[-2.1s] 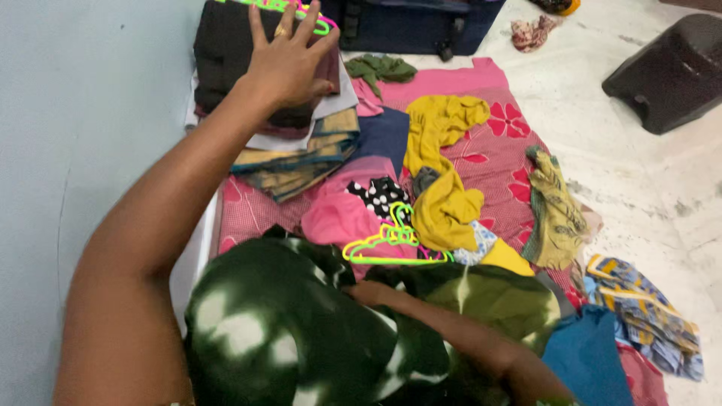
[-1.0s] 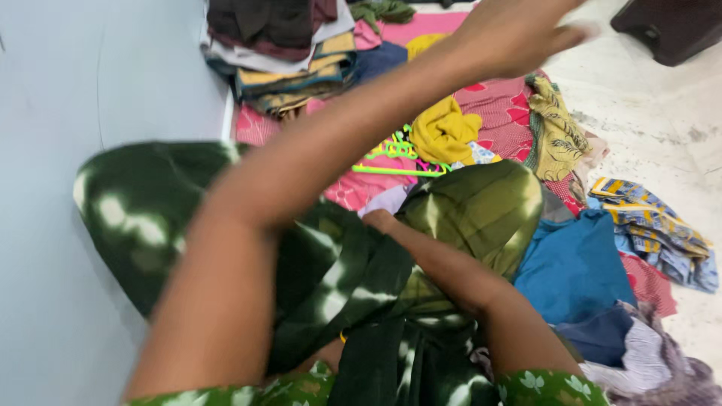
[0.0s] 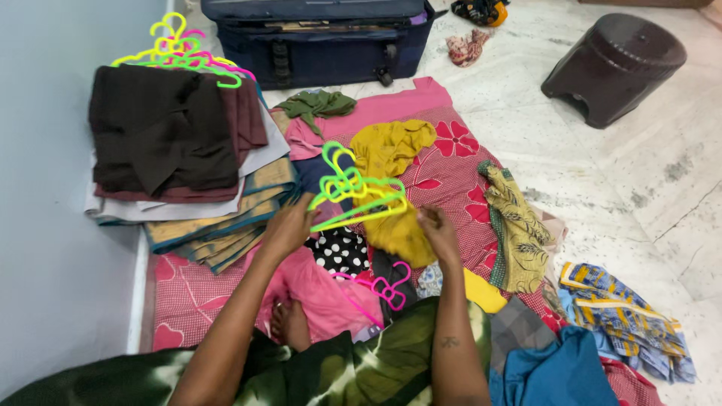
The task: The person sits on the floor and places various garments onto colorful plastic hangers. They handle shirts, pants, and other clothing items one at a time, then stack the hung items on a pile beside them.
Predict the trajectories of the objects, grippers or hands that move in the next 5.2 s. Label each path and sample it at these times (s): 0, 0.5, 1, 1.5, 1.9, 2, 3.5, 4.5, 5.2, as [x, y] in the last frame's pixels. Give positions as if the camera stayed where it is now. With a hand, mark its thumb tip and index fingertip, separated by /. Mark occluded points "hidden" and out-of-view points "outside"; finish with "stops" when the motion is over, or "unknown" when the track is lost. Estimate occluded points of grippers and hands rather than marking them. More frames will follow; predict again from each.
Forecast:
green plastic hanger: [350, 192] [337, 171] [247, 148] [230, 146] [238, 145] [235, 143] [304, 134] [371, 195] [390, 219]
yellow plastic hanger: [359, 198] [429, 206] stops
pink plastic hanger: [378, 293] [378, 293] [373, 294] [486, 184] [444, 278] stops
pink sheer garment: [316, 291] [316, 291] [316, 291] [316, 291] [316, 291] [316, 291] [363, 248] [455, 305] [401, 379]
mustard yellow printed garment: [395, 186] [413, 182] [386, 171] stops
left hand: [317, 211]/[311, 200] [307, 194]/[304, 189] [253, 185]/[258, 186] [238, 182]/[244, 169] [232, 182]/[234, 173] [233, 178]/[237, 172] [279, 178]/[283, 170] [349, 222]/[354, 211] [369, 254]/[379, 260]
right hand: [416, 217]/[423, 207] [478, 213]/[485, 215] [374, 292]/[370, 283] [478, 166]/[489, 146] [369, 258]/[368, 231] [368, 266]/[367, 240] [428, 212]/[432, 193] [563, 185]/[554, 189] [390, 365]/[407, 323]

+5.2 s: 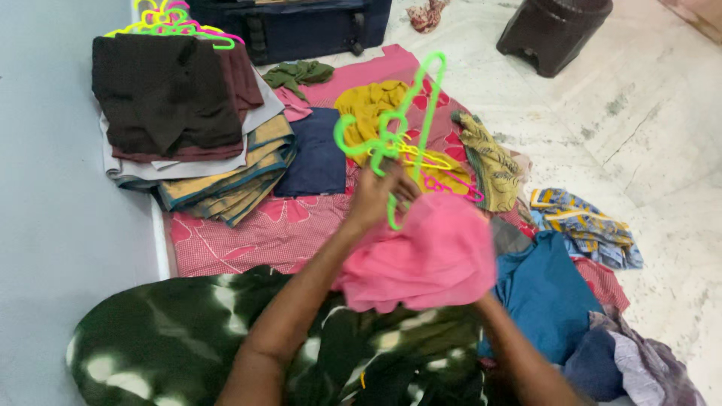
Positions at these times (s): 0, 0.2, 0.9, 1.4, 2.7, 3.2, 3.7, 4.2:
green plastic hanger: [403, 133] [229, 80] [237, 16] [231, 74] [302, 124] [299, 128] [494, 74] [583, 29]
pink sheer garment: [423, 257] [606, 310] hidden hidden hidden hidden hidden hidden
navy blue folded garment: [314, 155] [314, 155] [314, 155] [319, 134] [354, 147] [352, 147] [345, 165] [459, 181]
left hand: [389, 160]/[397, 167] [242, 101]/[250, 108] [234, 54]/[234, 54] [228, 92]/[229, 98] [315, 146]/[298, 151] [317, 140]/[308, 137] [433, 113]/[458, 69] [541, 49]/[535, 39]
right hand: [407, 267]/[418, 233] [507, 299]/[527, 275] [410, 172]/[414, 158] [333, 143]/[345, 141] [392, 146]/[378, 142] [373, 155]/[362, 150] [365, 165]/[368, 146] [388, 198]/[384, 186]

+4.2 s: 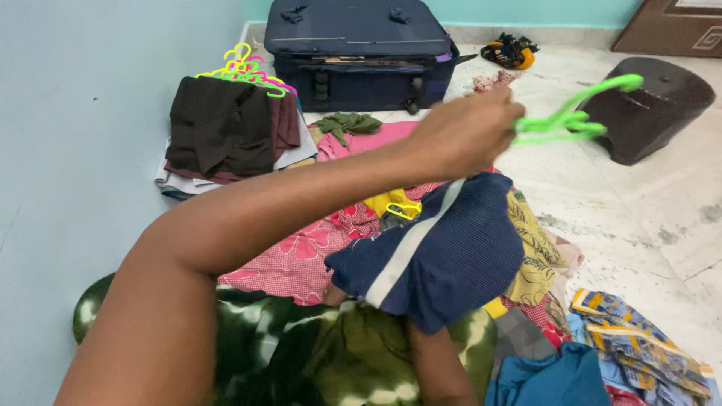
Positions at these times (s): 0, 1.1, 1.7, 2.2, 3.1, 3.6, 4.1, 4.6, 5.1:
green plastic hanger: [561, 122] [414, 241] [382, 211] [379, 195] [294, 184] [241, 72] [246, 81] [241, 92] [241, 92]
yellow plastic hanger: [404, 210] [404, 210] [404, 210] [404, 210] [404, 210] [404, 210] [404, 210] [411, 175] [419, 211]
navy blue folded garment: [440, 254] [388, 263] [368, 215] [366, 237] [302, 239] [257, 135] [263, 138] [249, 145] [249, 145]
left hand: [515, 136]/[512, 126] [393, 250]/[394, 237] [383, 222]/[377, 212] [365, 204]/[360, 199] [285, 194]/[283, 188] [235, 72]/[222, 57] [280, 125]/[266, 98] [267, 126]/[255, 96] [288, 216]/[286, 190]
right hand: [379, 257]/[381, 244] [363, 236]/[365, 228] [339, 247]/[339, 229] [424, 228]/[433, 210] [332, 261]/[332, 239] [367, 217]/[371, 203] [348, 244]/[350, 227] [442, 219]/[454, 206] [434, 228]/[440, 223]

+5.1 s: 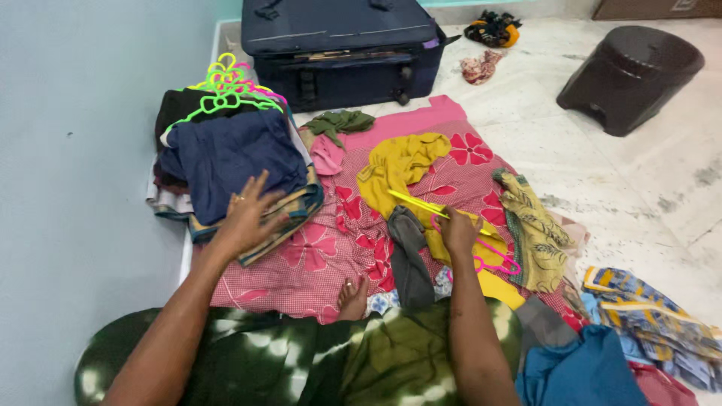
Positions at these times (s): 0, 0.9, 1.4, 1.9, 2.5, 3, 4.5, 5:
yellow plastic hanger: [434, 210] [499, 188] [313, 210] [331, 201] [308, 186] [321, 208] [374, 274] [374, 274]
pink plastic hanger: [492, 257] [492, 257] [492, 257] [465, 235] [529, 291] stops
mustard yellow printed garment: [406, 180] [406, 180] [406, 180] [406, 180] [409, 173] [450, 186] [375, 142] [524, 140]
left hand: [289, 215]/[284, 188] [332, 228]/[331, 224] [321, 221]/[330, 224] [321, 202]/[327, 217] [297, 187]/[303, 194] [310, 203]/[313, 214] [371, 36]/[355, 11] [337, 217]/[333, 197]
right hand: [437, 218]/[444, 212] [505, 193]/[508, 190] [357, 211]/[347, 207] [439, 227]/[441, 219] [392, 200]/[408, 183] [498, 182]/[474, 170] [457, 175]/[455, 162] unknown

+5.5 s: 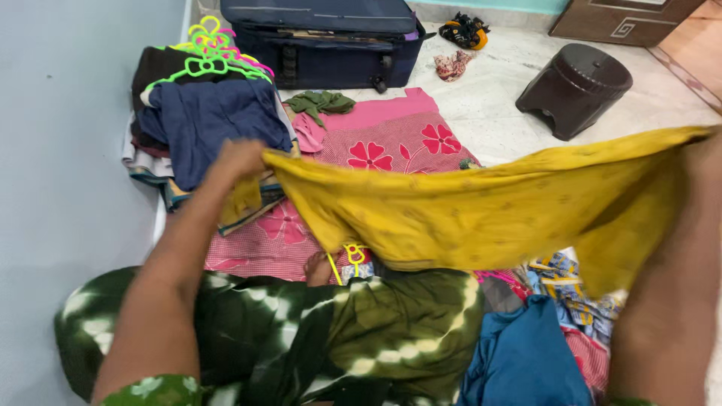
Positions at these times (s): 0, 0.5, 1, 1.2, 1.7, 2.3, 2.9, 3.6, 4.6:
mustard yellow printed garment: [474, 209] [364, 74] [374, 201] [381, 203] [406, 198] [414, 203] [393, 199] [394, 201] [344, 186]
left hand: [264, 170]/[262, 161] [174, 94]/[154, 70] [180, 196]/[196, 187] [197, 155]/[219, 144] [391, 129]/[415, 102] [333, 182]/[322, 160] [227, 139]/[219, 146] [302, 242]/[298, 206] [201, 61]/[215, 65]

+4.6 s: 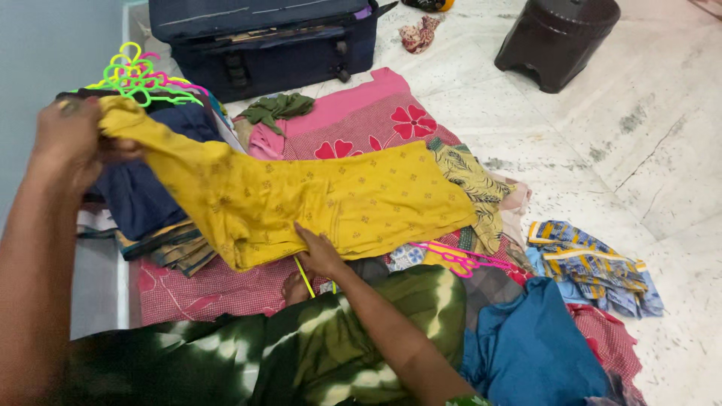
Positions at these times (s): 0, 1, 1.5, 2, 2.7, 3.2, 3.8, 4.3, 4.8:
yellow plastic hanger: [316, 279] [316, 279] [316, 279] [323, 265] [263, 216] [261, 236] [285, 270] [222, 213] [281, 222]
mustard yellow printed garment: [310, 203] [384, 199] [440, 166] [540, 244] [418, 288] [313, 267] [303, 288] [264, 255] [321, 257]
left hand: [104, 102]/[124, 102] [321, 202]/[327, 203] [466, 186]/[496, 162] [334, 254]/[329, 244] [264, 209]/[263, 210] [282, 233]/[278, 234] [307, 257]/[298, 250] [244, 215]/[238, 217] [280, 230]/[274, 228]
right hand: [296, 256]/[298, 221] [316, 229]/[313, 228] [410, 188]/[416, 169] [435, 201]/[441, 183] [340, 246]/[342, 221] [293, 250]/[295, 230] [294, 259]/[293, 235] [326, 226]/[338, 209] [360, 203]/[371, 207]

